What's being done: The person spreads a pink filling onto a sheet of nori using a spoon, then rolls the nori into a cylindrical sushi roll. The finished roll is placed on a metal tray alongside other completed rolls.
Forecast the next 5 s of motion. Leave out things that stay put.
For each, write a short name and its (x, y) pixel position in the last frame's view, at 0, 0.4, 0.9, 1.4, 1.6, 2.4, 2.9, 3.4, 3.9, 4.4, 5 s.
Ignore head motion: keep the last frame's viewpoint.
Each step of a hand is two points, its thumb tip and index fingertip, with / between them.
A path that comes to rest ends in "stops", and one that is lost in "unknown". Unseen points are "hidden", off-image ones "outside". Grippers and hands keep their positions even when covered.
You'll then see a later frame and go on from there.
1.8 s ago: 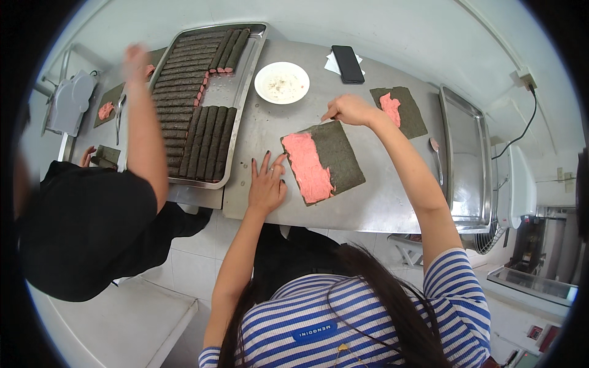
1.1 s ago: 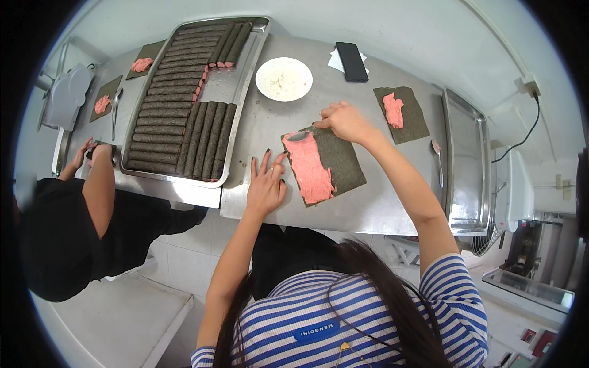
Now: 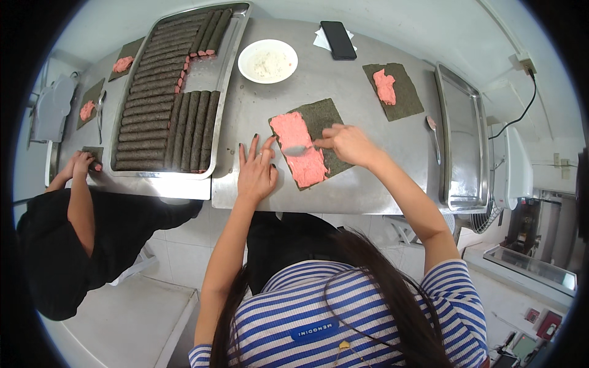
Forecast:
metal spoon: (302, 149) (310, 118) (311, 100) (315, 122) (325, 144) (323, 163) (312, 186) (308, 193) (319, 188) (323, 180) (338, 168)
right hand: (335, 145)/(319, 145) (340, 127)/(325, 120) (337, 104)/(325, 98) (342, 129)/(330, 124) (352, 148)/(339, 143) (354, 176)/(342, 168) (337, 203)/(330, 189) (335, 209)/(326, 194) (349, 204)/(339, 191) (349, 197)/(341, 185) (369, 172)/(356, 167)

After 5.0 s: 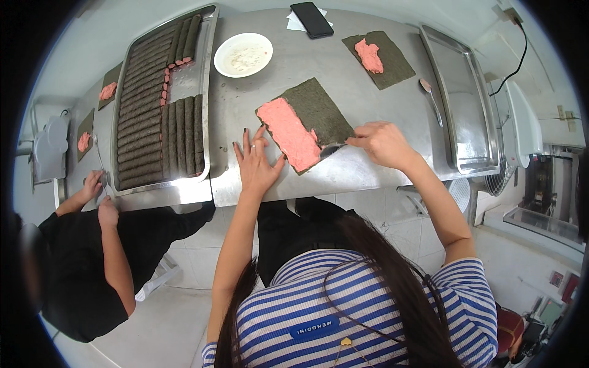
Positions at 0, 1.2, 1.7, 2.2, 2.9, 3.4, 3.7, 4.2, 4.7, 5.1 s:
metal spoon: (334, 146) (329, 134) (339, 151) (335, 160) (312, 168) (319, 158) (316, 150) (304, 163) (302, 175) (310, 171)
right hand: (367, 146)/(352, 142) (356, 129)/(344, 128) (368, 144)/(354, 144) (355, 185)/(349, 173) (319, 202)/(326, 180) (335, 188)/(331, 171) (337, 183)/(333, 164) (327, 189)/(323, 171) (326, 200)/(324, 181) (328, 200)/(324, 184)

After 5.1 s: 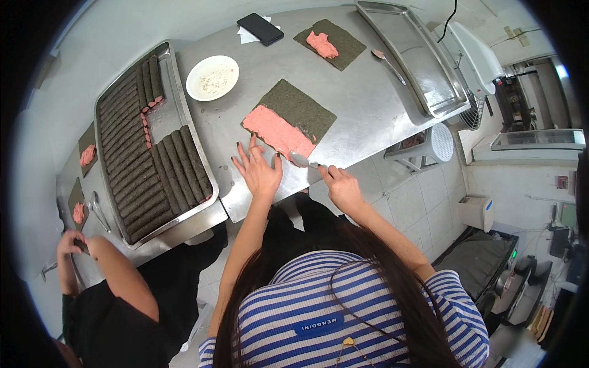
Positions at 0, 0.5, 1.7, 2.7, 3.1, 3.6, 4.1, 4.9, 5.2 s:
metal spoon: (306, 162) (291, 136) (306, 151) (278, 130) (250, 108) (260, 121) (261, 123) (257, 104) (249, 128)
left hand: (276, 158)/(261, 151) (270, 159)/(259, 153) (266, 160)/(257, 154) stops
right hand: (330, 182)/(322, 169) (322, 143)/(310, 135) (335, 140)/(321, 139) (298, 111)/(286, 115) (275, 95)/(263, 97) (287, 130)/(279, 122) (286, 123)/(279, 118) (277, 95)/(271, 93) (271, 119)/(268, 118)

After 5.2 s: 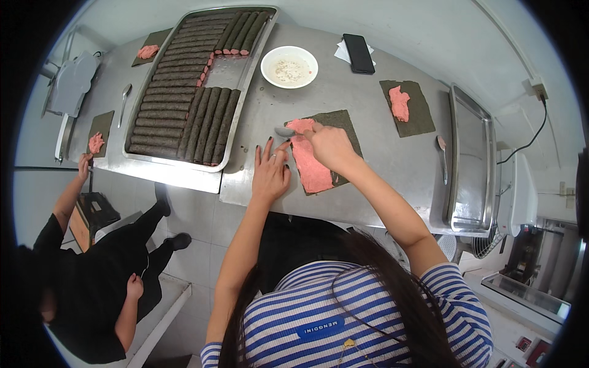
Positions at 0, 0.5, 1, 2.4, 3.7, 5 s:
metal spoon: (291, 132) (317, 112) (312, 137) (324, 130) (303, 134) (324, 178)
right hand: (315, 138)/(312, 135) (339, 117)/(331, 114) (341, 132)/(330, 130) (352, 144)/(342, 138) (323, 151)/(318, 142) (353, 189)/(342, 181)

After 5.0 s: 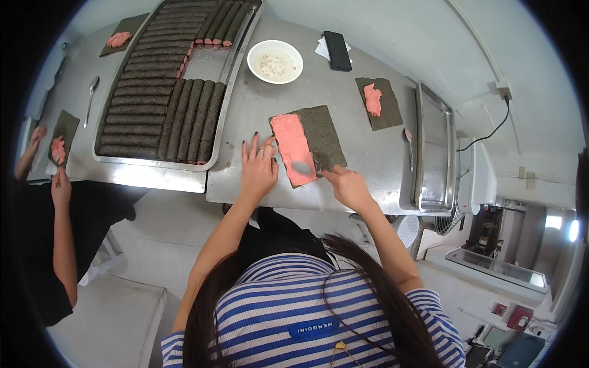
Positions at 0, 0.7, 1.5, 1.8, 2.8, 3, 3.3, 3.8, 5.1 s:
metal spoon: (307, 170) (295, 117) (305, 129) (299, 122) (292, 112) (297, 108) (298, 141) (307, 161) (327, 167)
right hand: (335, 180)/(324, 173) (326, 120)/(312, 116) (334, 134)/(322, 130) (321, 135)/(315, 128) (320, 111)/(308, 109) (326, 109)/(315, 107) (330, 149)/(317, 145) (338, 170)/(323, 164) (357, 175)/(344, 168)

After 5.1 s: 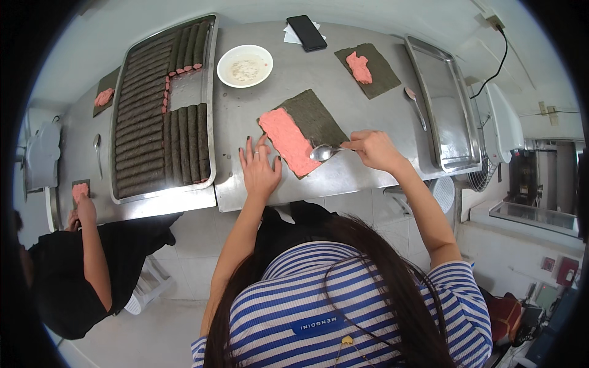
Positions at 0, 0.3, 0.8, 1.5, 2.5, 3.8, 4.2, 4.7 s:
metal spoon: (328, 151) (308, 149) (285, 116) (289, 99) (279, 110) (293, 113) (305, 124) (308, 149)
right hand: (361, 150)/(346, 147) (339, 137)/(323, 138) (309, 102)/(297, 104) (317, 89)/(302, 90) (306, 105)/(294, 103) (322, 115)/(310, 112) (335, 125)/(322, 123) (341, 146)/(327, 146)

